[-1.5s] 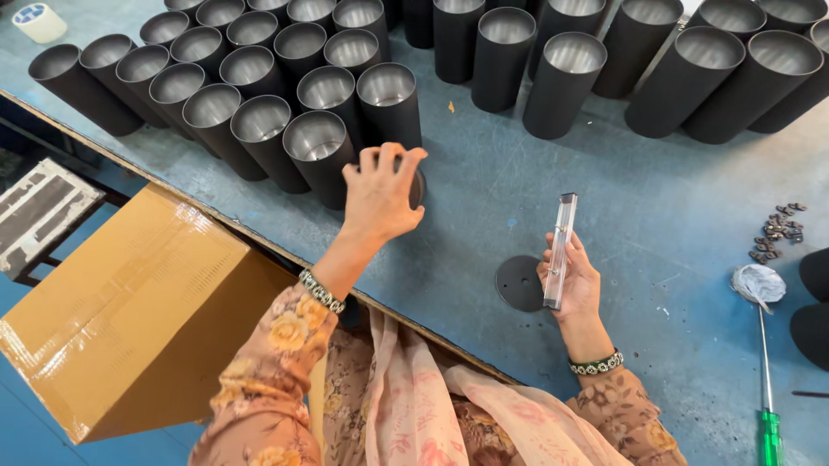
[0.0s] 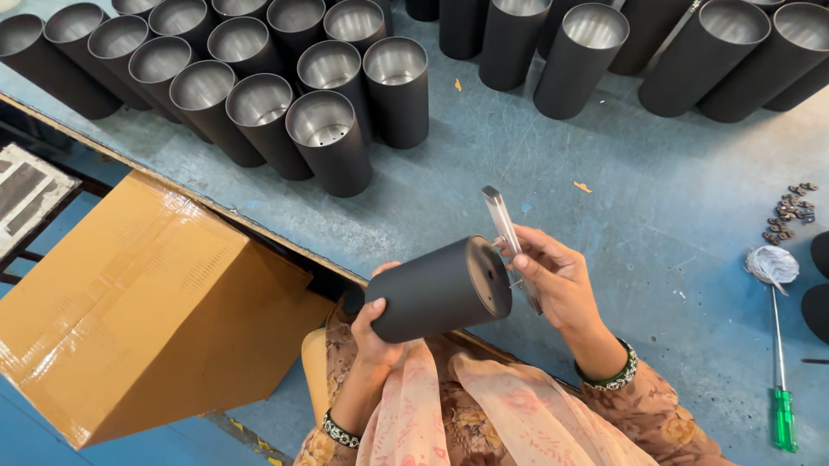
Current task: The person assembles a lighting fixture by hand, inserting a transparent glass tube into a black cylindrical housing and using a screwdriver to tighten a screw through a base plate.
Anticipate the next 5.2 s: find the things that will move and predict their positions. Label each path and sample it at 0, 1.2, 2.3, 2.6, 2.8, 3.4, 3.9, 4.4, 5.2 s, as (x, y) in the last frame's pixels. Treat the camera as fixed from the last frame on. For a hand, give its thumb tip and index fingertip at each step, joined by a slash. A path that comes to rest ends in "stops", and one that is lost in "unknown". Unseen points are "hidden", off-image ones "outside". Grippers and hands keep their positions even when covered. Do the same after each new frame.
clear bar with two screws: (512, 249) (503, 292) (505, 279) (508, 304) (518, 305) (492, 314) (496, 275) (533, 291) (548, 256)
black cylindrical housing: (438, 290) (441, 329) (432, 302) (451, 330) (457, 326) (436, 312) (431, 304) (459, 288) (485, 266)
left hand: (379, 302)/(396, 265) (418, 382)/(389, 313) (412, 355)/(378, 288) (435, 383)/(412, 326) (433, 379)/(404, 314) (386, 292)/(422, 294) (396, 341)/(370, 285) (398, 279)/(423, 264) (455, 298)/(429, 244)
right hand: (519, 260)/(511, 228) (511, 281)/(484, 255) (541, 240)/(476, 236) (506, 259)/(468, 250) (518, 263)/(484, 244) (487, 344)/(463, 316) (498, 265)/(467, 257) (526, 285)/(518, 264) (553, 274)/(521, 251)

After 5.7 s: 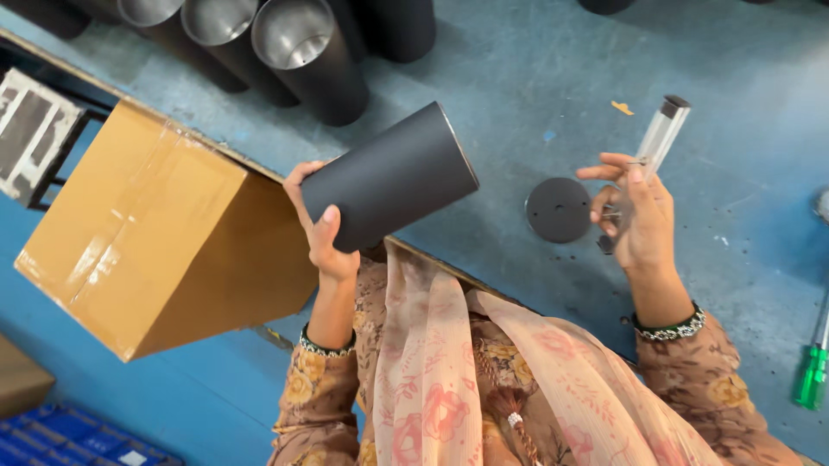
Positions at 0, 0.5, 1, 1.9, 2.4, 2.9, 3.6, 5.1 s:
clear bar with two screws: (642, 172) (623, 178) (533, 209) (533, 218) (529, 231) (567, 204) (584, 170) (657, 197)
black cylindrical housing: (389, 177) (404, 202) (446, 251) (431, 256) (461, 283) (464, 264) (438, 201) (526, 139)
left hand: (334, 212)/(318, 167) (363, 220)/(344, 184) (394, 285)/(380, 221) (371, 287)/(367, 228) (437, 338)/(412, 285) (408, 282)/(396, 230) (409, 214)/(387, 175) (510, 289)/(530, 274)
right hand: (636, 168)/(605, 158) (626, 171)/(595, 161) (539, 211)/(513, 193) (533, 209)/(522, 177) (531, 222)/(512, 195) (561, 223)/(564, 186) (584, 188)/(582, 150) (695, 148)/(640, 159)

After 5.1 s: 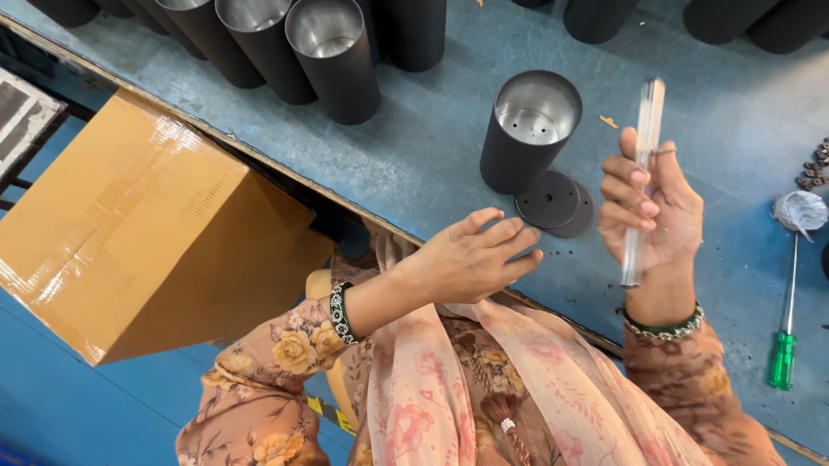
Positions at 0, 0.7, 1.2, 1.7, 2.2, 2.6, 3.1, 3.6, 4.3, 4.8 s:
clear bar with two screws: (642, 181) (543, 167) (642, 39) outside outside outside outside outside outside outside
black cylindrical housing: (530, 132) (534, 135) (625, 46) outside outside outside outside stops
black cylindrical housing: (598, 18) (598, 18) (598, 18) (598, 18) (598, 18) (598, 18) (598, 18) (598, 18) outside outside
left hand: (514, 267)/(532, 253) (464, 234)/(469, 216) (419, 167)/(418, 154) (425, 176)/(421, 167) (426, 177)/(420, 172) (440, 201)/(424, 192) (419, 183)/(408, 177) (427, 170)/(419, 168) stops
right hand: (672, 140)/(629, 147) (530, 195)/(548, 138) (619, 61)/(661, 55) outside outside outside outside outside outside outside

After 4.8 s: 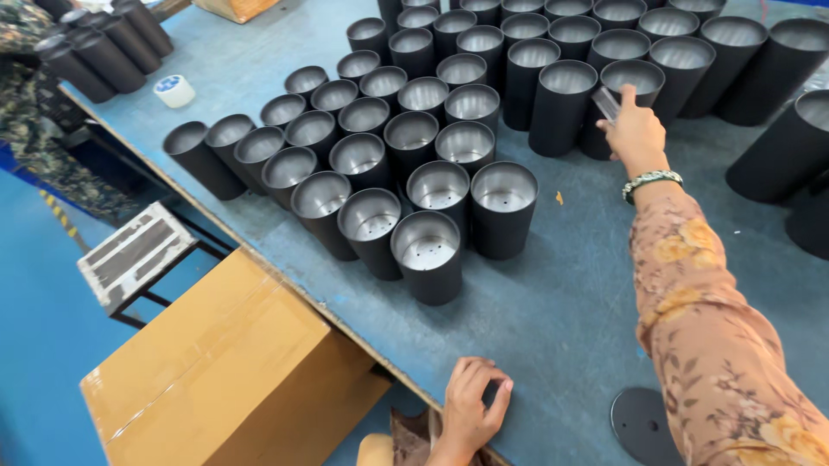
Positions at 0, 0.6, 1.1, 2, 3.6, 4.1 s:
clear bar with two screws: (614, 114) outside outside outside (624, 435) (625, 439)
black cylindrical housing: (619, 106) (765, 289) hidden hidden hidden hidden
left hand: (508, 382)/(502, 380) (504, 377)/(499, 375) (513, 380)/(511, 378) (514, 378)/(509, 376) (500, 358)/(496, 357) (469, 204)/(425, 171)

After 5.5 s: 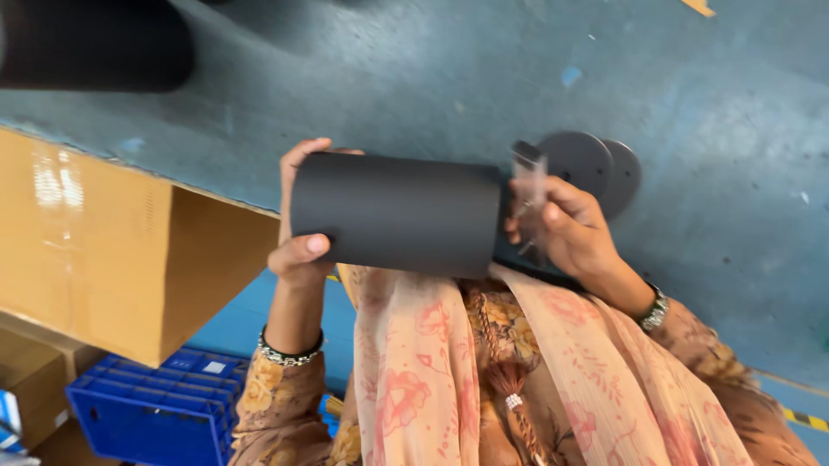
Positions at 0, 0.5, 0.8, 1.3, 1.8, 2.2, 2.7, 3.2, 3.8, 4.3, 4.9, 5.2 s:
clear bar with two screws: (530, 201) (515, 204) (527, 231) (516, 234) (521, 230) (521, 231) (519, 266) (539, 245) (583, 164) (508, 247) (478, 241) (467, 243)
black cylindrical housing: (396, 215) (408, 221) (429, 227) (447, 236) (447, 234) (454, 234) (443, 252) (460, 234) (381, 223) (435, 231) stops
left hand: (320, 237)/(326, 137) (328, 262)/(345, 189) (340, 274)/(366, 211) (357, 269)/(385, 215) (364, 267)/(389, 215) (373, 265)/(391, 219) (352, 314)/(354, 229) (356, 302)/(355, 216) (340, 285)/(290, 237) (340, 276)/(374, 221) stops
right hand: (552, 210)/(518, 188) (531, 218)/(509, 182) (527, 242)/(519, 206) (525, 252)/(519, 213) (528, 249)/(521, 209) (517, 248)/(516, 214) (516, 285)/(518, 241) (524, 278)/(532, 220) (604, 157)/(584, 125) (522, 276)/(510, 227) (493, 273)/(489, 233) (482, 273)/(475, 231)

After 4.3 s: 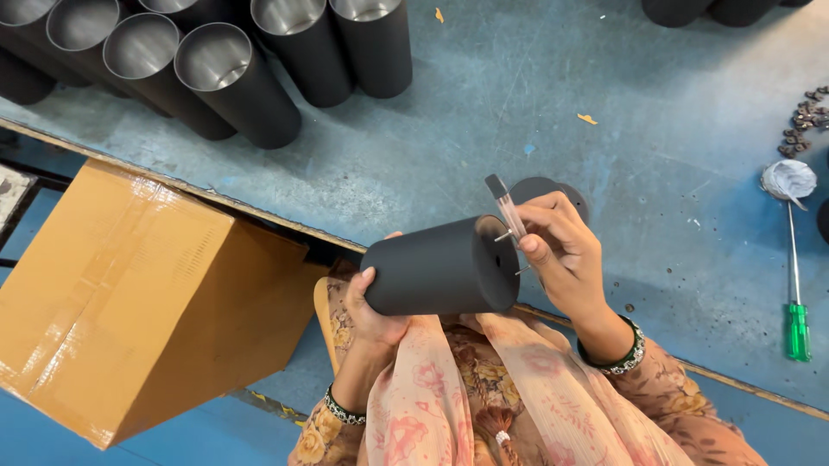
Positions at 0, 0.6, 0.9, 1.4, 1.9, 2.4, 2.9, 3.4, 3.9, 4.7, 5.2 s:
clear bar with two screws: (514, 223) (493, 224) (485, 226) (481, 224) (492, 241) (459, 248) (452, 164) (548, 189) (573, 221) (643, 190) (644, 200)
black cylindrical housing: (440, 267) (438, 271) (436, 273) (429, 272) (436, 283) (419, 284) (399, 236) (457, 236) (433, 229) (416, 201) (429, 209)
left hand: (368, 271)/(399, 237) (370, 275)/(396, 242) (368, 279)/(392, 243) (366, 283)/(384, 243) (370, 294)/(386, 246) (348, 297)/(372, 244) (325, 266)/(337, 208) (408, 258)/(383, 190) (432, 274)/(392, 235) (410, 234)/(400, 166) (418, 248)/(435, 172)
right hand: (526, 238)/(514, 214) (503, 245)/(499, 219) (494, 246)/(489, 218) (490, 242)/(482, 215) (494, 273)/(471, 226) (458, 297)/(443, 236) (448, 208)/(428, 162) (571, 197)/(550, 170) (598, 192)/(575, 181) (635, 186)/(650, 160) (779, 277)/(826, 272)

